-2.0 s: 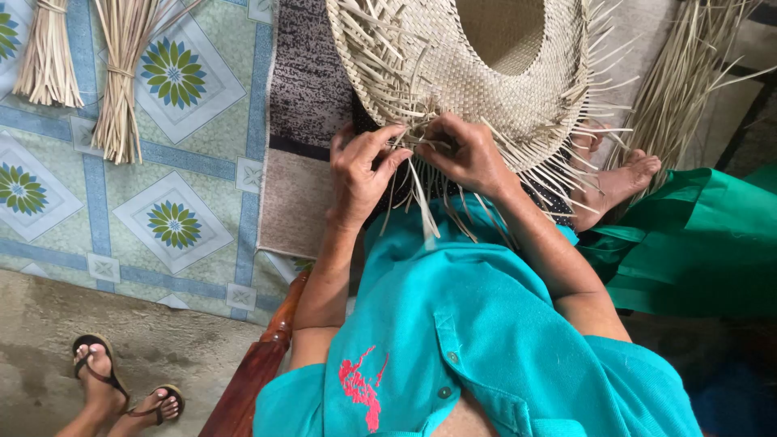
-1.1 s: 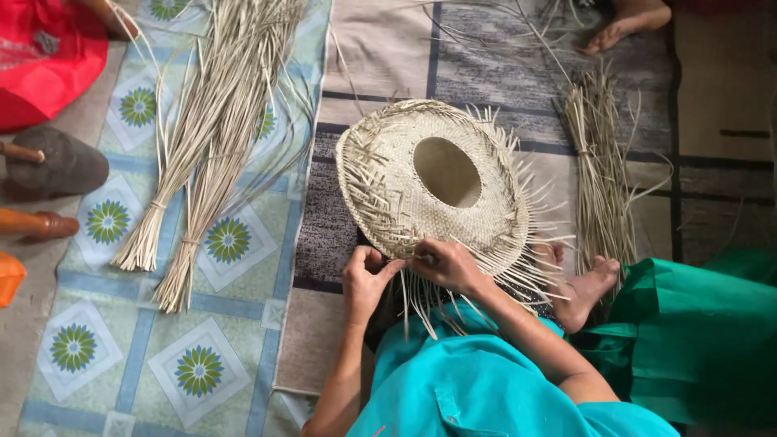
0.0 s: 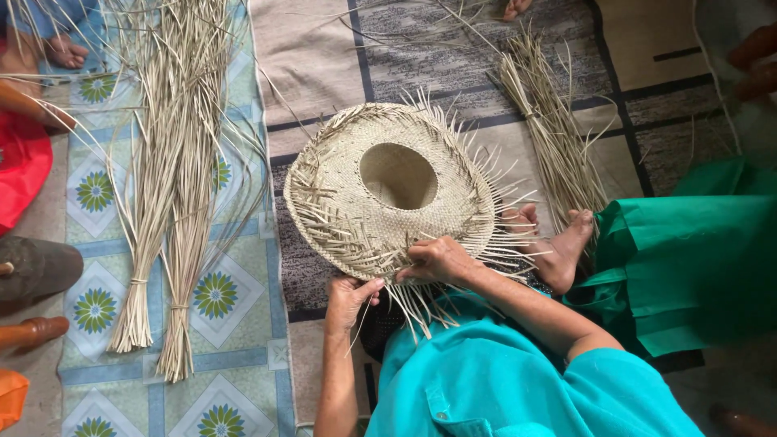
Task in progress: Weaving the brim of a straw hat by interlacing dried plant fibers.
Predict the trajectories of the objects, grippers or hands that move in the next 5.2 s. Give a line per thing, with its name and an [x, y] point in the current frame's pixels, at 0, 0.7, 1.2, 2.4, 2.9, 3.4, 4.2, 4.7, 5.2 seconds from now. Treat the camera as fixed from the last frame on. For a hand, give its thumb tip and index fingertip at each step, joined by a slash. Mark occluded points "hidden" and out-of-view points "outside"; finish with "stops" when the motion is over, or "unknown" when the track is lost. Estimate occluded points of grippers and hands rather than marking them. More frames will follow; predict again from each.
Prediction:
woven straw hat: [391, 192] [376, 205] [387, 209] [396, 223] [399, 225] [398, 220] [394, 217] [392, 195] [414, 187]
left hand: [384, 281]/[378, 283] [339, 283]/[336, 292] [367, 287]/[358, 284] [366, 275]/[371, 286] [368, 277]/[374, 291] [369, 281]/[377, 289] [368, 290]/[375, 291] [376, 287]/[380, 290] [388, 273]/[394, 268]
right hand: [402, 277]/[421, 265] [463, 243]/[486, 238] [416, 285]/[412, 273] [393, 272]/[401, 276] [392, 273]/[402, 276] [389, 274]/[401, 275] [385, 277]/[404, 275] [388, 279]/[405, 269] [401, 268]/[413, 266]

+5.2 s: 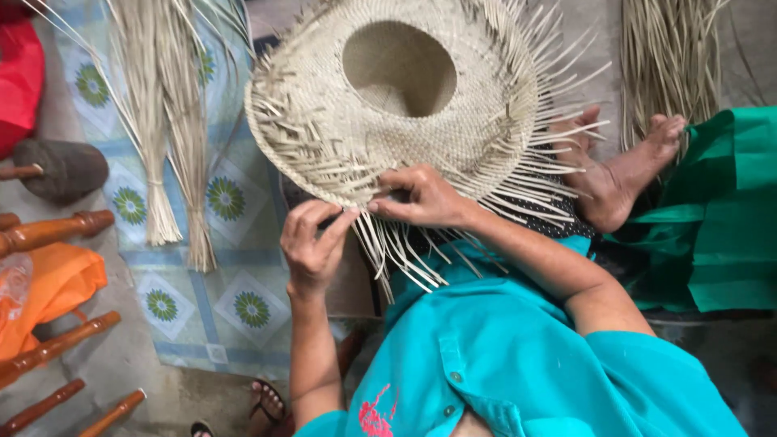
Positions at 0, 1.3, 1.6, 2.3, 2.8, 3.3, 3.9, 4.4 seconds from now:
woven straw hat: [391, 95] [372, 117] [367, 108] [372, 129] [381, 139] [383, 147] stops
small metal weaving tool: hidden hidden hidden [403, 191] [377, 209] [375, 211] [377, 212] hidden
left hand: [351, 215]/[355, 212] [347, 215]/[334, 204] [350, 215]/[331, 221] [345, 216]/[339, 222] [360, 218]/[360, 213] [354, 216]/[357, 214] [351, 214]/[356, 217] [353, 214]/[357, 226]
right hand: [371, 207]/[388, 204] [365, 214]/[382, 213] [359, 212]/[378, 208] [400, 193]/[427, 178] [378, 206]/[397, 204] stops

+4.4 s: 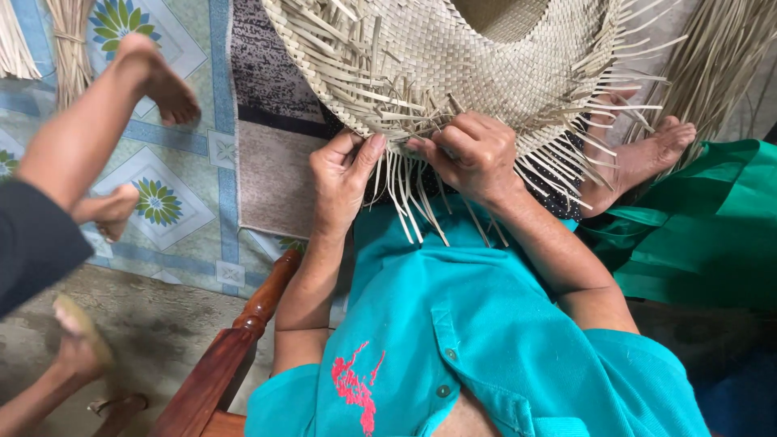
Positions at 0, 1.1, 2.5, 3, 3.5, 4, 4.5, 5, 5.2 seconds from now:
woven straw hat: [452, 56] [452, 58] [449, 32] [447, 35] [449, 40] stops
small metal weaving tool: hidden hidden hidden hidden hidden hidden [471, 140] [421, 138] [418, 138]
left hand: [383, 140]/[382, 155] [371, 132]/[381, 138] [363, 154]/[360, 142] [367, 147]/[358, 130] [389, 155]/[371, 157] [380, 141]/[370, 152] [371, 142]/[360, 140] [368, 132]/[372, 137] [373, 132]/[377, 139]
right hand: [420, 136]/[439, 146] [394, 147]/[430, 147] [394, 145]/[417, 149] [393, 145]/[420, 152] [399, 140]/[424, 144] [393, 143]/[428, 139] [475, 142]/[514, 131] [412, 131]/[441, 136] [411, 132]/[438, 140]

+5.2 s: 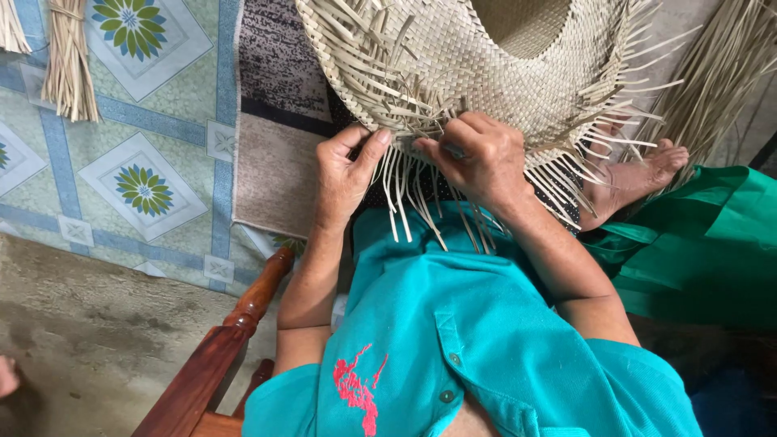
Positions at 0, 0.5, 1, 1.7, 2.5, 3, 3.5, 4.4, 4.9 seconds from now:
woven straw hat: [474, 61] [472, 61] [473, 58] [470, 52] [470, 36] [469, 42] [470, 46] [465, 58] [471, 48]
left hand: [389, 136]/[392, 143] [392, 125]/[399, 143] [386, 127]/[394, 144] [396, 163]/[392, 173] [383, 184]/[380, 178] [384, 153]/[370, 143] [394, 149]/[371, 150] [392, 145]/[384, 152] [383, 139]/[387, 152]
right hand: [426, 140]/[451, 151] [418, 139]/[442, 149] [411, 137]/[439, 149] [404, 154]/[437, 156] [405, 156]/[427, 159] [403, 153]/[419, 158] [407, 151]/[429, 151] [450, 157]/[491, 153] [434, 147]/[460, 155]

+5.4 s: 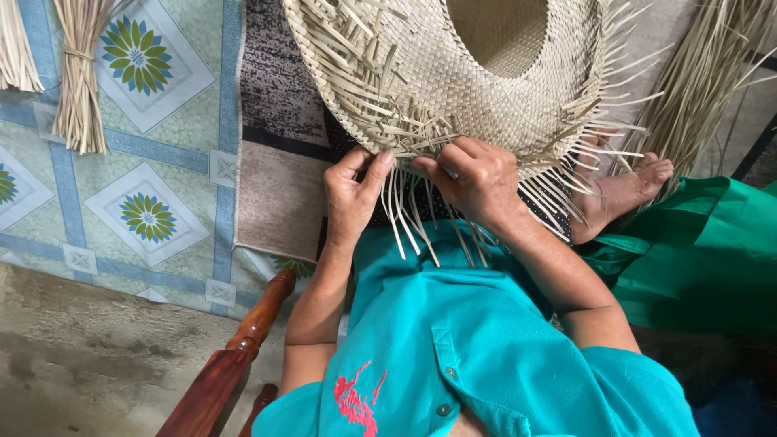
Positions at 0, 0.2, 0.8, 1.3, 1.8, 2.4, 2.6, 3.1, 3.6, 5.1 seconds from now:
woven straw hat: [455, 69] [456, 67] [455, 66] [452, 72] [462, 12] outside outside outside outside outside
left hand: [392, 154]/[391, 172] [390, 145]/[397, 158] [378, 151]/[385, 169] [369, 173]/[376, 184] [370, 134]/[382, 147] [347, 105]/[365, 112] [359, 114]/[365, 111] [344, 116]/[355, 112] [363, 123]/[355, 114] [387, 121]/[378, 123]
right hand: [423, 158]/[450, 174] [420, 158]/[442, 169] [408, 156]/[432, 163] [391, 172]/[425, 178] [387, 157]/[414, 164] [393, 134]/[396, 133] [393, 128]/[396, 128] [398, 133]/[403, 132] [395, 135]/[400, 137] [400, 130]/[417, 131]

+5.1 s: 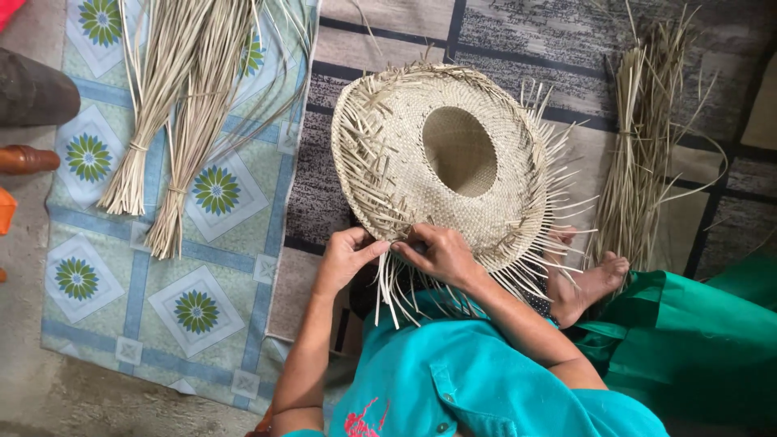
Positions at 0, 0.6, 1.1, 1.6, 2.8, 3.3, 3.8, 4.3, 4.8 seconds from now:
woven straw hat: [439, 168] [435, 169] [436, 184] [438, 184] [431, 184] stops
left hand: [391, 242]/[385, 242] [380, 242]/[374, 245] [383, 235]/[384, 238] [391, 237]/[390, 243] [383, 251]/[378, 254] [370, 249]/[378, 249] [379, 265]/[383, 265] [381, 266]/[385, 266] [380, 277]/[385, 273]
right hand: [400, 248]/[412, 247] [422, 244]/[450, 243] [412, 245]/[431, 249] [411, 243]/[428, 251] [393, 252]/[422, 247] [402, 251]/[420, 250] stops

